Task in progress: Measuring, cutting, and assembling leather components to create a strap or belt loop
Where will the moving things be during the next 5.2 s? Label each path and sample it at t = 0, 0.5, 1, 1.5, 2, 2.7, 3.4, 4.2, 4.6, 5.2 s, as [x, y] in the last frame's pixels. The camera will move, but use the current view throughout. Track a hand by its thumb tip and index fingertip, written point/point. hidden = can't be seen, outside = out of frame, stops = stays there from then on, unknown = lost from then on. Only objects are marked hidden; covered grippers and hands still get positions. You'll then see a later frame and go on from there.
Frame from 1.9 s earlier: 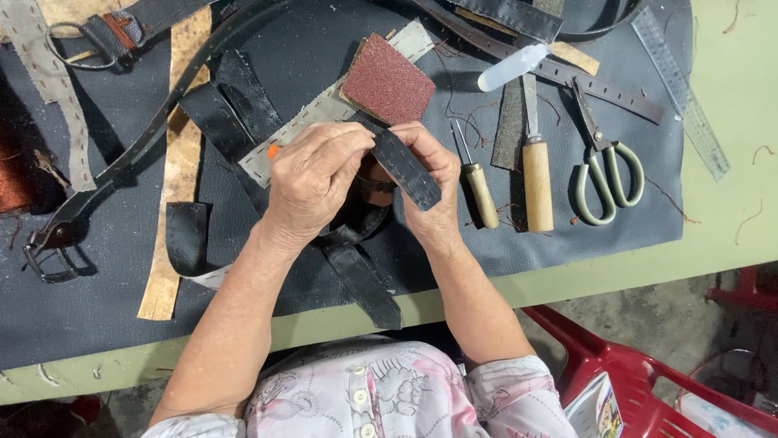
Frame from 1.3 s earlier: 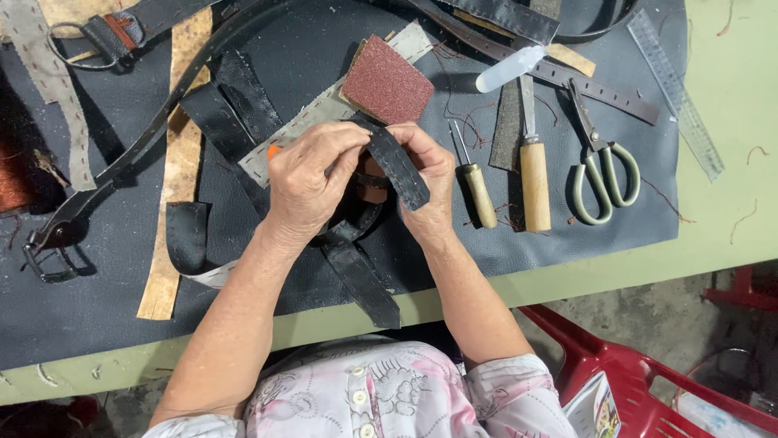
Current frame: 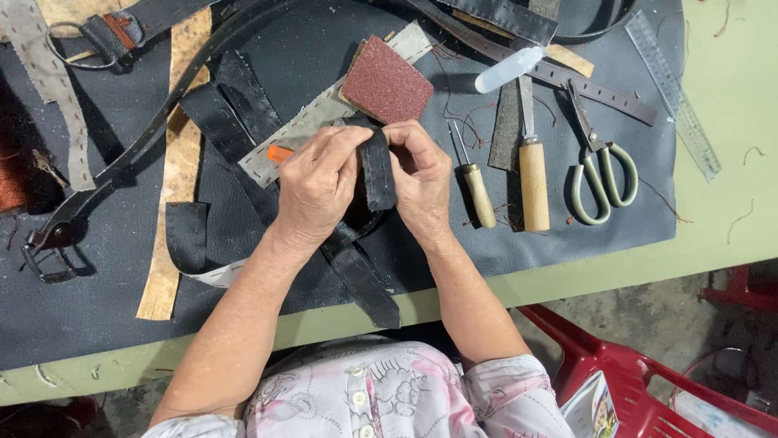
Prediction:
black leather strap with buckle: [374, 168] [385, 173] [372, 170] [364, 169] [366, 166] [374, 143] [366, 151] [374, 165] [379, 171] [377, 171]
left hand: [353, 140]/[371, 130] [366, 149]/[383, 146] [350, 133]/[359, 127] [346, 139]/[353, 140] [343, 136]/[350, 138] [380, 156]/[366, 136] [358, 130]/[351, 135] [355, 135]/[361, 129] [356, 143]/[366, 140] [359, 142]/[367, 137]
right hand: [374, 142]/[376, 146] [382, 143]/[383, 154] [375, 143]/[376, 147] [365, 145]/[368, 141] [368, 140]/[362, 138] [394, 124]/[398, 113] [384, 128]/[398, 123] [371, 139]/[370, 140] [382, 142]/[378, 149] [382, 141]/[381, 148]

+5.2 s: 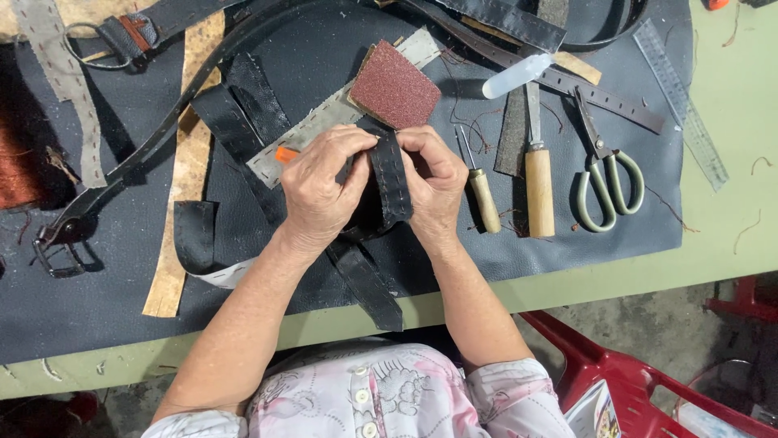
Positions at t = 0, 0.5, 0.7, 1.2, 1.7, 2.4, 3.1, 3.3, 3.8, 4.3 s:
black leather strap with buckle: [385, 174] [395, 174] [391, 175] [412, 149] [380, 154] [397, 186] [409, 202] [412, 200] [404, 202] [396, 196]
left hand: [368, 145]/[377, 140] [373, 148]/[386, 149] [373, 149]/[387, 151] [387, 149]/[369, 140] [369, 149]/[371, 129] [390, 180]/[390, 150] [405, 233]/[409, 171] [408, 234]/[403, 169] [419, 231]/[407, 167] [398, 220]/[393, 166]
right hand: [391, 144]/[390, 151] [396, 145]/[395, 152] [396, 146]/[395, 150] [411, 130]/[406, 122] [414, 147]/[422, 98] [437, 206]/[419, 156] [445, 185]/[457, 185] [456, 177]/[470, 174] [417, 184]/[427, 181] [445, 188]/[386, 154]

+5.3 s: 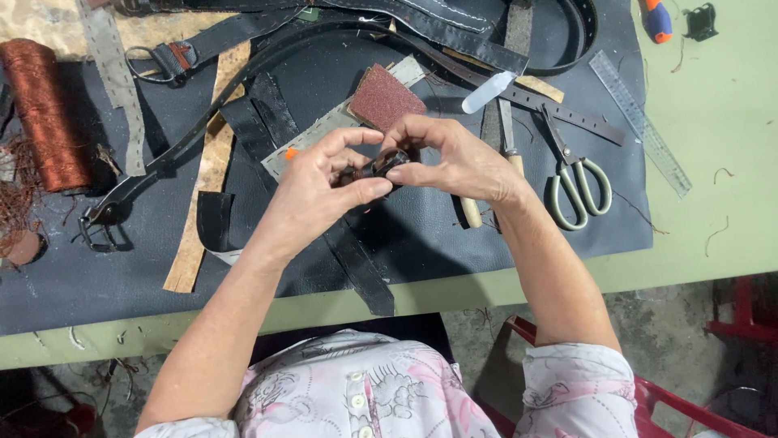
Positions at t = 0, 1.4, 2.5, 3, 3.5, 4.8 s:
black leather strap with buckle: [379, 168] [370, 168] [325, 19] hidden hidden hidden
brown leather strip: outside outside outside outside outside [356, 115]
left hand: [384, 186]/[380, 139] [332, 196]/[332, 181] outside unknown
right hand: [385, 180]/[382, 156] [431, 139]/[441, 141] [415, 78]/[395, 71] [387, 134]/[379, 124] [366, 159]/[360, 157] [409, 131]/[420, 101]

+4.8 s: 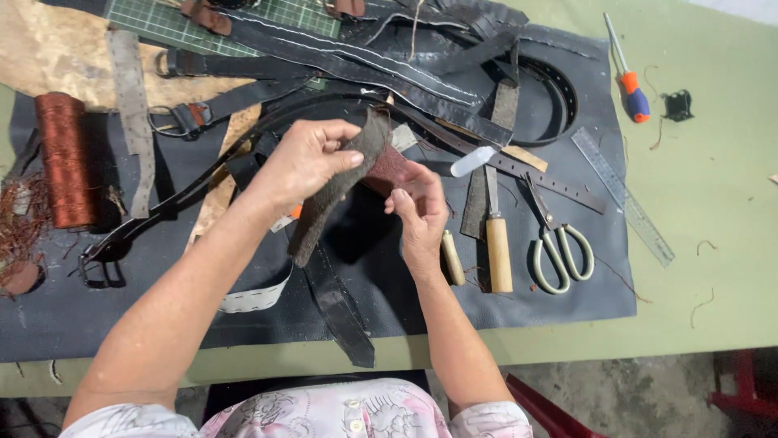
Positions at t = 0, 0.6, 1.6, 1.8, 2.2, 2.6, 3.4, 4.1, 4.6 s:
brown leather strip: [334, 189] [379, 185] [347, 184] [314, 168] [282, 194] [353, 251] [154, 258] [223, 139] [246, 101]
left hand: [361, 158]/[371, 138] [357, 193]/[358, 193] [362, 196]/[358, 190] [336, 187]/[335, 186] [301, 189]/[308, 181] [360, 242]/[356, 246] [200, 163]/[213, 163] unknown
right hand: [396, 190]/[408, 164] [433, 180]/[430, 186] [431, 179]/[425, 192] [427, 178]/[423, 193] [396, 191]/[395, 175] [374, 241]/[374, 244] [399, 286]/[400, 275] [324, 299]/[333, 262] [294, 221]/[279, 202]

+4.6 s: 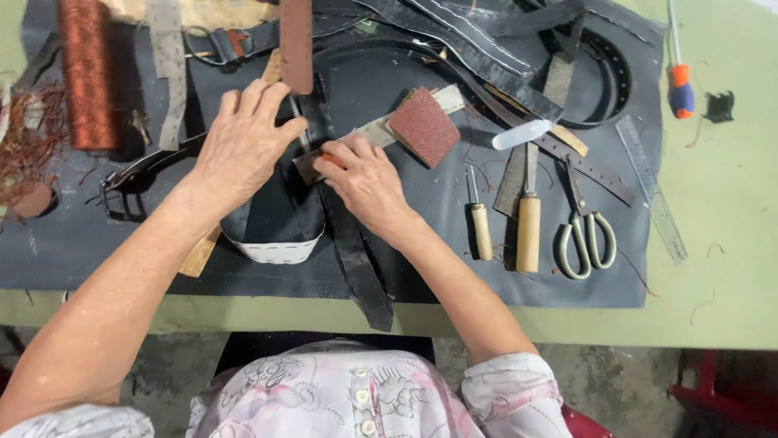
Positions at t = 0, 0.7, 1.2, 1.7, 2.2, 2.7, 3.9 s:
orange bottle cap: [328, 159] [591, 117] [571, 118] [554, 119] [553, 118] [554, 120] [691, 135]
translucent plastic glue bottle: [520, 134] [520, 134] [520, 134] [520, 134] [519, 130] [519, 131] [645, 146]
left hand: [278, 133]/[298, 120] [329, 181]/[325, 153] [329, 181]/[330, 147] [474, 165]/[474, 123] [526, 145]/[530, 128] [529, 140]/[527, 125] [326, 178]/[333, 164]
right hand: [330, 180]/[318, 159] [575, 117]/[596, 107] [557, 117]/[574, 107] [541, 118]/[558, 110] [541, 118]/[563, 104] [543, 119]/[557, 114] [673, 130]/[676, 125]

